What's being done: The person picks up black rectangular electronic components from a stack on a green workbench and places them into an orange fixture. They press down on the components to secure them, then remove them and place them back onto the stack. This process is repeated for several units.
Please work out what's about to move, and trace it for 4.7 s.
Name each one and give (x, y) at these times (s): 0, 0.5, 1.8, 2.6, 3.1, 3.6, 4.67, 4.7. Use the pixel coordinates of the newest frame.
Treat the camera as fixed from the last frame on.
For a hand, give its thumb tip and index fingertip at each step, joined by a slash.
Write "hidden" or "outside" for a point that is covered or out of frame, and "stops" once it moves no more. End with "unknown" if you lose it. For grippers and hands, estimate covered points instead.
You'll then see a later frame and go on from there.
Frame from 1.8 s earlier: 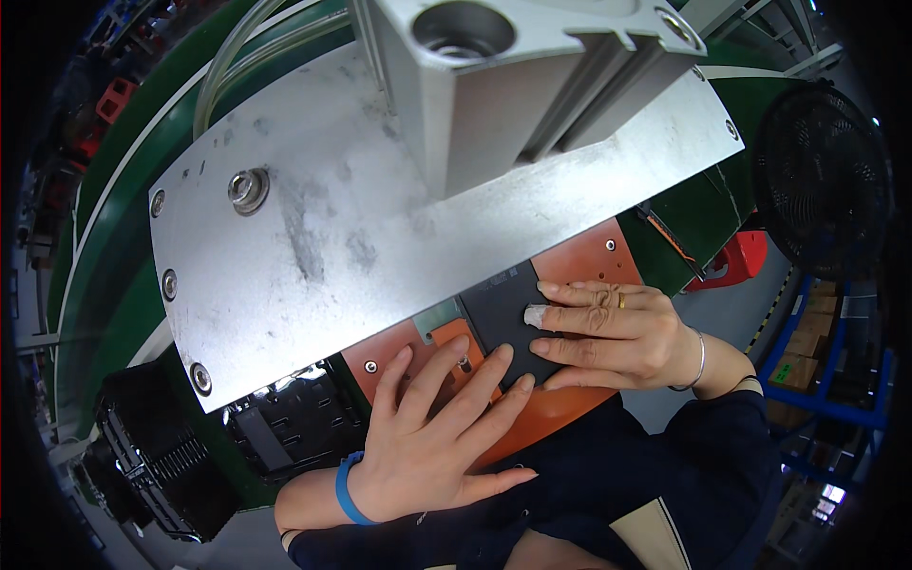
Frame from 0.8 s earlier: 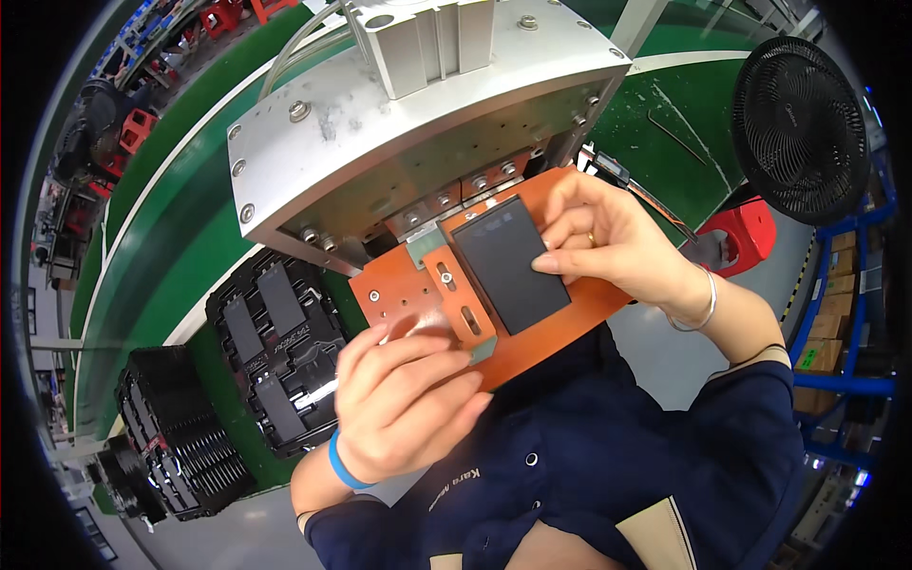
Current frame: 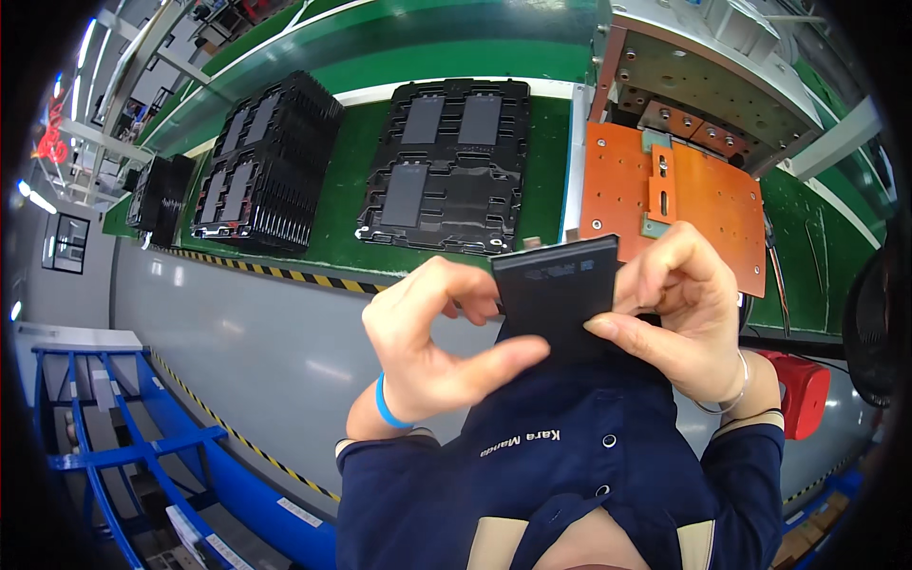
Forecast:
black rectangular battery cell: (556, 299) (596, 229) (576, 240) (586, 245) (584, 246) (581, 242) hidden hidden
digital caliper: (774, 264) (774, 264) (773, 241) (714, 249) (719, 251) (715, 266) stops
left hand: (540, 331)/(490, 299) (480, 246)/(535, 332) (596, 231)/(585, 199) (607, 236)/(595, 203) (604, 235)/(593, 203) (592, 222)/(589, 201) unknown
right hand: (601, 326)/(643, 289) (642, 268)/(671, 210) (779, 279)/(802, 244) (736, 282)/(763, 245) (737, 282)/(765, 247) (730, 297)/(757, 259) stops

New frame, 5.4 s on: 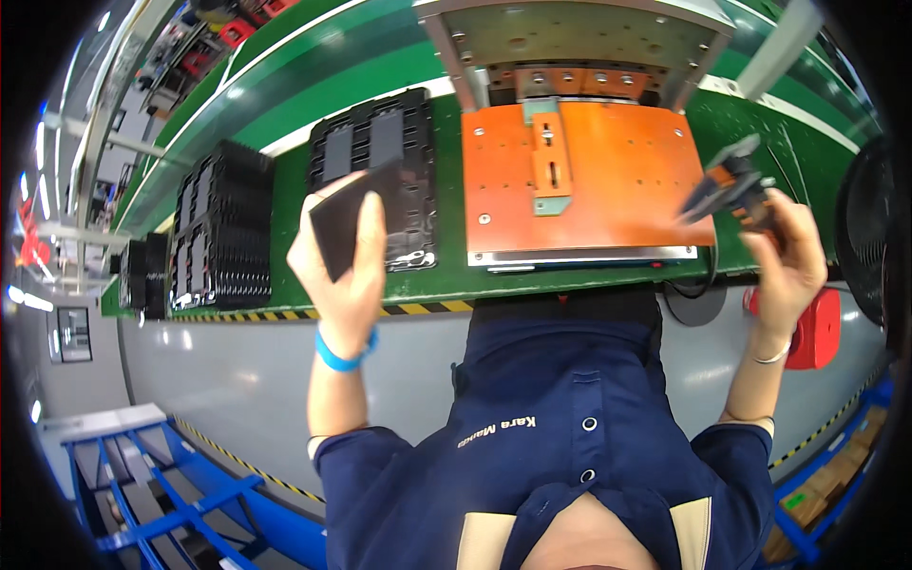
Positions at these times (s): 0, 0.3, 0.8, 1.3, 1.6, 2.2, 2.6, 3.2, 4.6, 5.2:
black rectangular battery cell: (356, 217) (374, 217) (389, 217) (389, 217) (389, 217) (317, 196) (200, 254) (196, 263) stops
digital caliper: (741, 185) (760, 155) (733, 160) stops
black plastic tray of cells: (375, 174) (375, 174) (375, 174) (375, 174) (375, 181) (294, 171) (191, 227) (206, 225) (195, 227) (195, 227)
black rectangular battery cell: hidden hidden hidden hidden hidden (399, 139) (399, 139) (399, 139) (401, 169) hidden
left hand: (377, 206)/(355, 187) (364, 225)/(357, 231) (359, 247)/(360, 209) (358, 222)/(348, 195) (321, 215)/(299, 215) (226, 204)/(226, 191) (151, 269)/(156, 257) (175, 241)/(174, 238) (419, 238)/(409, 193) (349, 173)/(317, 169)
right hand: (744, 234)/(767, 190) (762, 181)/(770, 163) (736, 176)/(747, 161) (741, 170)/(752, 156) (745, 173)/(752, 160) (744, 174)/(747, 163) (745, 177)/(748, 165) (747, 179)/(751, 168) (383, 155)/(379, 153) (377, 160)/(367, 162)

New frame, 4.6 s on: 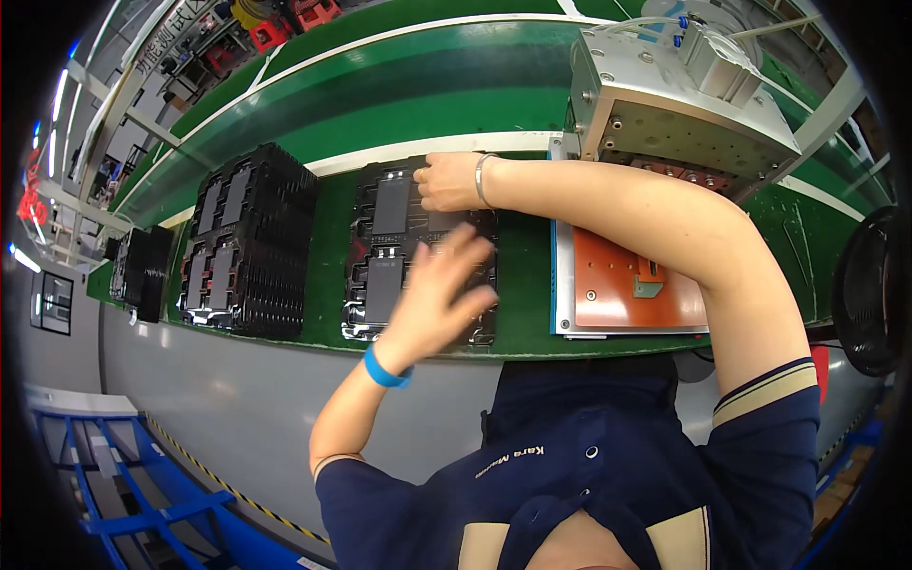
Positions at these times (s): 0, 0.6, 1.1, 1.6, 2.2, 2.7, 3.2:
black rectangular battery cell: (447, 214) hidden hidden (689, 277) (650, 298) (650, 299) (649, 307)
black rectangular battery cell: (390, 204) (390, 199) (383, 199) (474, 223) (507, 206) stops
left hand: (489, 295)/(483, 248) (401, 211)/(363, 199) (380, 192)/(366, 203) (462, 214)/(444, 220) (635, 384)/(671, 308) (636, 384)/(668, 312) (636, 385)/(666, 316)
right hand: (445, 200)/(441, 197) (436, 203)/(424, 203) (445, 198)/(453, 193) (717, 282)/(701, 252) (678, 253)/(672, 233) (688, 256)/(690, 237) (690, 251)/(680, 227)

